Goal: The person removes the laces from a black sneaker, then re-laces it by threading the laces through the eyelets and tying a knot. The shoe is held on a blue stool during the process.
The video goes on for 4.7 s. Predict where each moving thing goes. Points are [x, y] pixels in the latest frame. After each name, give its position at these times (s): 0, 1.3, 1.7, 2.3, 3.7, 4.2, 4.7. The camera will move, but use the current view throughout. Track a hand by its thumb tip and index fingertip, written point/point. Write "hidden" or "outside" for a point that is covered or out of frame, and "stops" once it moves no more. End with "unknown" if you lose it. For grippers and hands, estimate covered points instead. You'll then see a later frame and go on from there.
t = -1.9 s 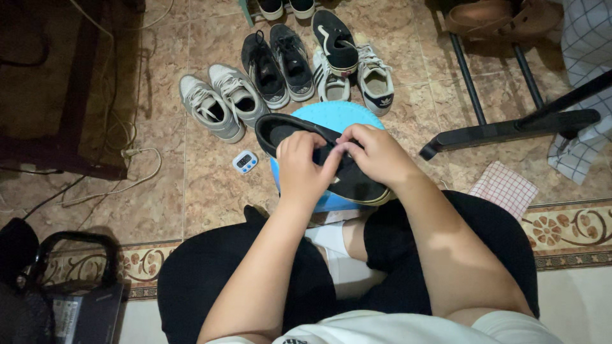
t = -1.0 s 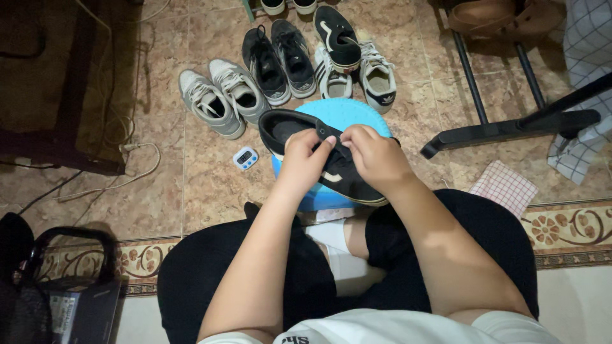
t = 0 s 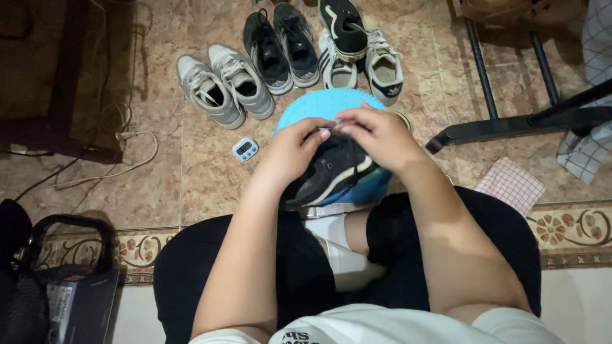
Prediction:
black sneaker with white side stripe: [337, 162] [340, 155] [341, 155] [344, 154] [352, 163] [330, 152] [326, 150]
black shoelace: [338, 134] [336, 137] [338, 139] [339, 136] [350, 138] [368, 138] [337, 156]
left hand: [328, 136]/[328, 129] [324, 132]/[324, 137] [329, 135]/[325, 135] [335, 147]/[335, 137] [336, 161]/[344, 149] [303, 129]/[310, 105] [303, 142]/[304, 128]
right hand: [348, 126]/[344, 120] [347, 138]/[350, 134] [344, 143]/[348, 140] [347, 144]/[347, 142] [358, 142]/[349, 138] [497, 71]/[499, 62] [354, 163]/[356, 150]

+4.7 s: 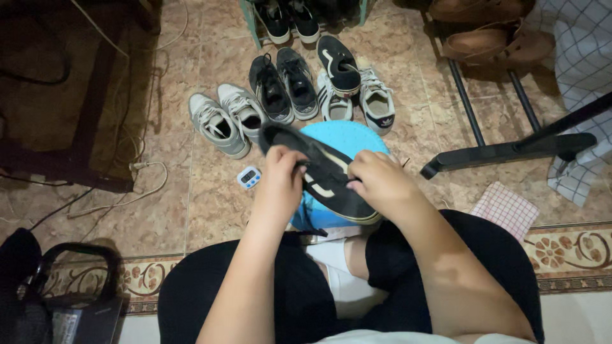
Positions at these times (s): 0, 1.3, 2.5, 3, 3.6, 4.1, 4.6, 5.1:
black sneaker with white side stripe: [323, 175] [325, 162] [325, 161] [322, 160] stops
black shoelace: [333, 180] [363, 169] [360, 169] [306, 171] [301, 175] [324, 174] stops
left hand: [302, 167]/[302, 155] [304, 163]/[311, 152] [323, 191]/[330, 180] [273, 167]/[279, 165] [265, 161]/[270, 139] [305, 161]/[307, 150] stops
right hand: [349, 186]/[351, 174] [388, 140]/[379, 146] [437, 122]/[464, 107] [341, 177]/[339, 169] [343, 164]/[343, 161] [350, 154]/[348, 151] [345, 160]/[341, 148] [328, 181]/[333, 175]

